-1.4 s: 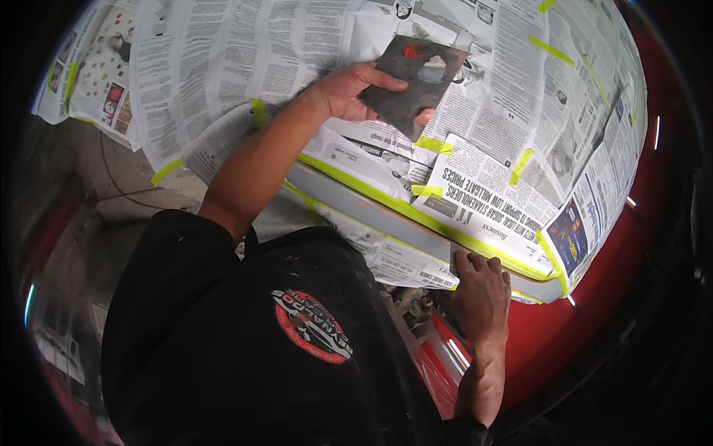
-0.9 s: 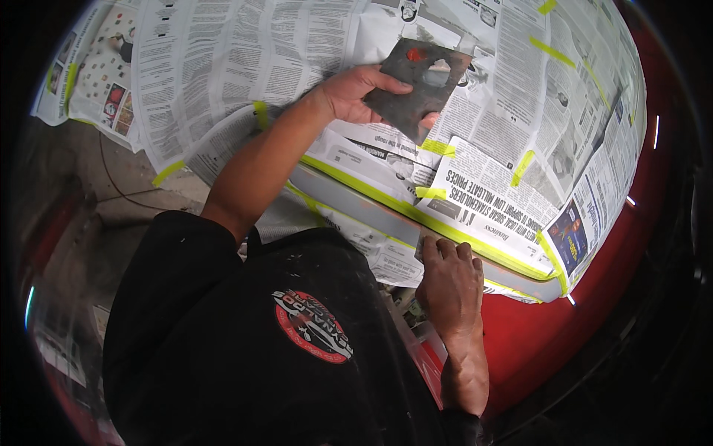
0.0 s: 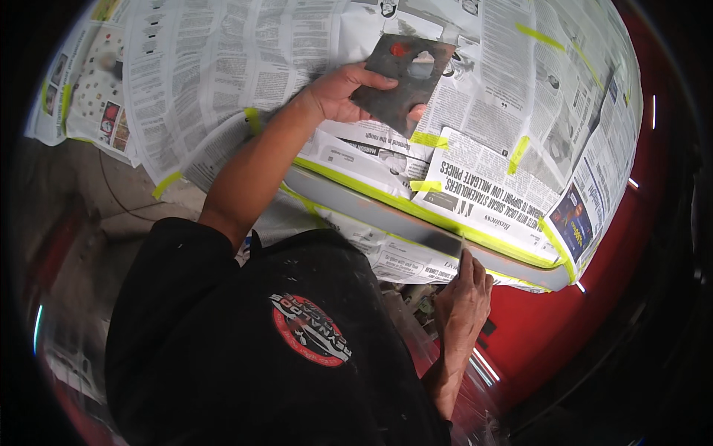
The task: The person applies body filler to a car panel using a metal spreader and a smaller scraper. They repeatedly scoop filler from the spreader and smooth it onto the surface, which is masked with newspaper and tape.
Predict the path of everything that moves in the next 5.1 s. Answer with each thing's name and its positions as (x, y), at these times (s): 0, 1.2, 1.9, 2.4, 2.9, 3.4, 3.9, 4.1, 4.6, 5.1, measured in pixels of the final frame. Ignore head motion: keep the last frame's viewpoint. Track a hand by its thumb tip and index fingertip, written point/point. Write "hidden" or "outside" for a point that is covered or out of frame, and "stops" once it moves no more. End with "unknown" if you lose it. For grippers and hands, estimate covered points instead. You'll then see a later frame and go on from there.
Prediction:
metal spreader plate with red and grey filler blobs: (403, 83) (392, 73) (438, 142) (524, 246) (559, 229) (567, 181) stops
thin metal scraper: (462, 259) (468, 272) (467, 305) (499, 302) (496, 293) (518, 288) (502, 262) stops
left hand: (391, 85)/(415, 75) (381, 76)/(405, 71) (426, 156)/(453, 135) (506, 261)/(524, 246) (548, 245)/(556, 236) (565, 191)/(571, 188) (566, 195)/(572, 195) (566, 197)/(569, 200) stops
right hand: (458, 281)/(468, 252) (459, 293)/(479, 265) (469, 320)/(485, 294) (474, 313)/(495, 290) (478, 320)/(490, 287) (509, 321)/(512, 286) (498, 289)/(490, 258) (489, 285)/(483, 249) (492, 286)/(485, 250) (491, 296)/(486, 257)

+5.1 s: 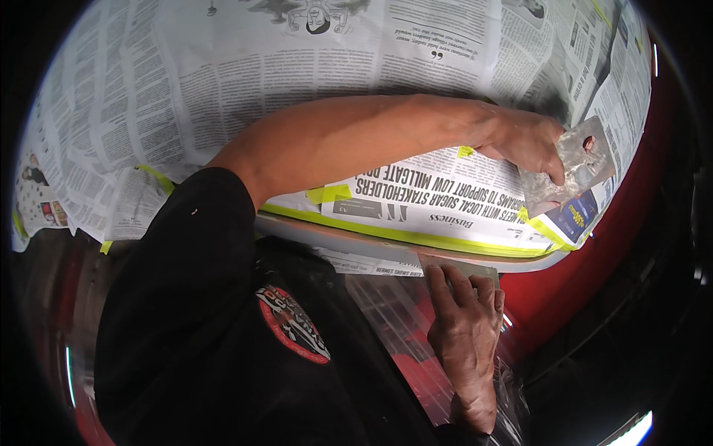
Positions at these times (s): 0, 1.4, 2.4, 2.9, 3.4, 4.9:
thin metal scraper: (459, 270) (452, 250) (479, 275) (473, 257) (502, 267) (518, 274)
right hand: (448, 312)/(439, 269) (451, 288)/(431, 247) (475, 306)/(459, 274) (474, 288)/(454, 255) (499, 300)/(487, 265) (515, 304)/(506, 274)

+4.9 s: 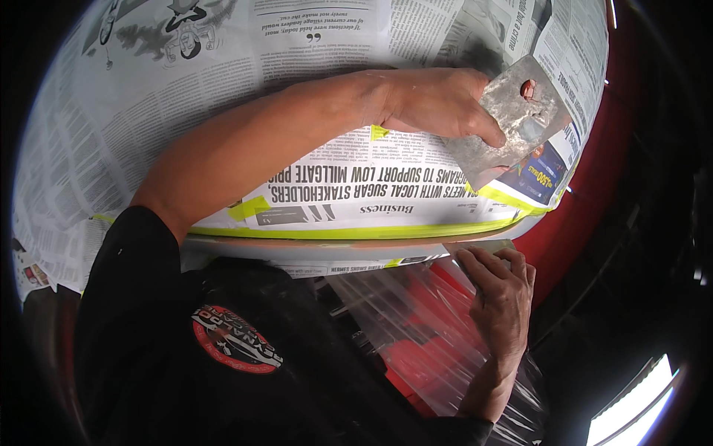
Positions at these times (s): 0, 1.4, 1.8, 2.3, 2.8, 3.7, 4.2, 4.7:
thin metal scraper: (481, 251) (476, 263) (490, 243) (479, 242) (486, 238) (499, 236) (515, 253) (509, 241)
right hand: (483, 284)/(467, 254) (478, 290)/(458, 262) (494, 275)/(477, 247) (478, 271)/(460, 247) (489, 271)/(464, 243) (504, 270)/(484, 241) (511, 278)/(496, 252) (507, 265)/(490, 235)

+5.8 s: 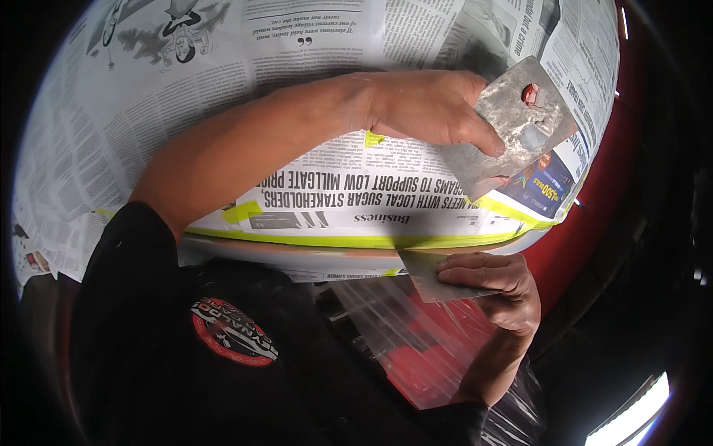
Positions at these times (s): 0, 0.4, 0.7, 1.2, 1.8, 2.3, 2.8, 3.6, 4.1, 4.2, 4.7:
thin metal scraper: (446, 274) (420, 267) (435, 277) (486, 274) (556, 263) (518, 263) (516, 263) (511, 258) (523, 254) (519, 250) (507, 261)
left hand: (504, 158)/(518, 146) (510, 160)/(522, 150) (505, 160)/(517, 148) (501, 156)/(514, 140) (495, 153)/(511, 133) (488, 152)/(505, 135) (489, 154)/(509, 136) (493, 154)/(512, 137) (496, 155)/(507, 137) (496, 155)/(507, 138) (498, 159)/(513, 144)
right hand: (482, 306)/(450, 272) (455, 300)/(424, 266) (462, 312)/(435, 275) (497, 297)/(492, 270) (561, 288)/(567, 272) (506, 293)/(500, 266) (502, 285)/(494, 256) (508, 279)/(500, 247) (524, 274)/(508, 248) (520, 273)/(503, 247) (511, 281)/(492, 253)

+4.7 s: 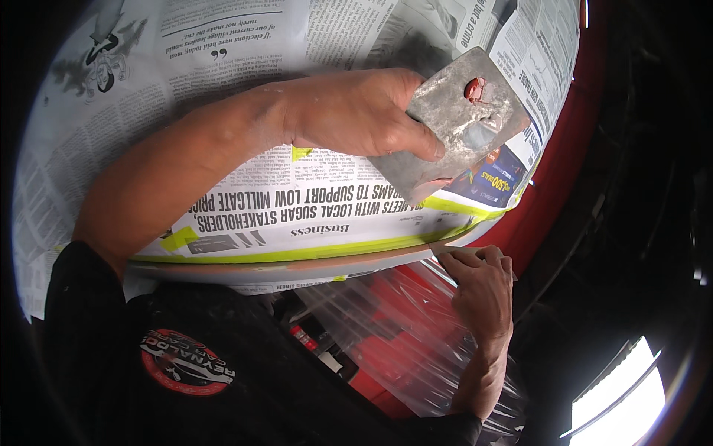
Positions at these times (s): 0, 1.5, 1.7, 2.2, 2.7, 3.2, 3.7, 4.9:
metal spreader plate with red and grey filler blobs: (450, 126) (443, 120) (448, 125) (443, 120) (445, 122) (445, 122) (438, 117) (436, 118)
thin metal scraper: (459, 253) (467, 258) (492, 259) (459, 253) (478, 244) (488, 247) (486, 247) (446, 267)
left hand: (438, 160)/(456, 139) (427, 150)/(443, 126) (434, 153)/(453, 130) (434, 152)/(452, 129) (433, 155)/(454, 132) (430, 155)/(453, 131) (428, 153)/(446, 130) (418, 142)/(439, 125)
right hand: (465, 272)/(443, 246) (468, 279)/(447, 254) (485, 276)/(469, 248) (473, 271)/(451, 244) (477, 266)/(462, 236) (488, 268)/(472, 238) (489, 270)/(473, 246) (430, 289)/(432, 256)

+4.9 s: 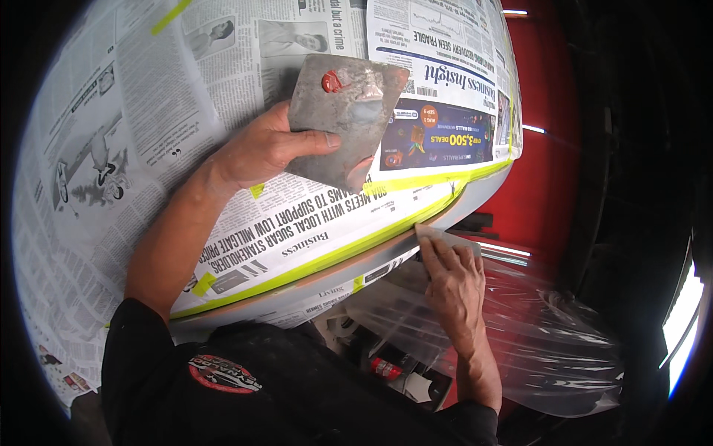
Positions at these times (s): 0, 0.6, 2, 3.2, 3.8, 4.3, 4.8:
thin metal scraper: (448, 243) (438, 255) (470, 241) (461, 233) (459, 249) (383, 281) (473, 228)
right hand: (440, 269)/(429, 238) (430, 282)/(425, 247) (463, 271)/(462, 234) (463, 258)/(459, 221) (453, 269)/(460, 231) (381, 313)/(379, 269) (468, 246)/(454, 218)

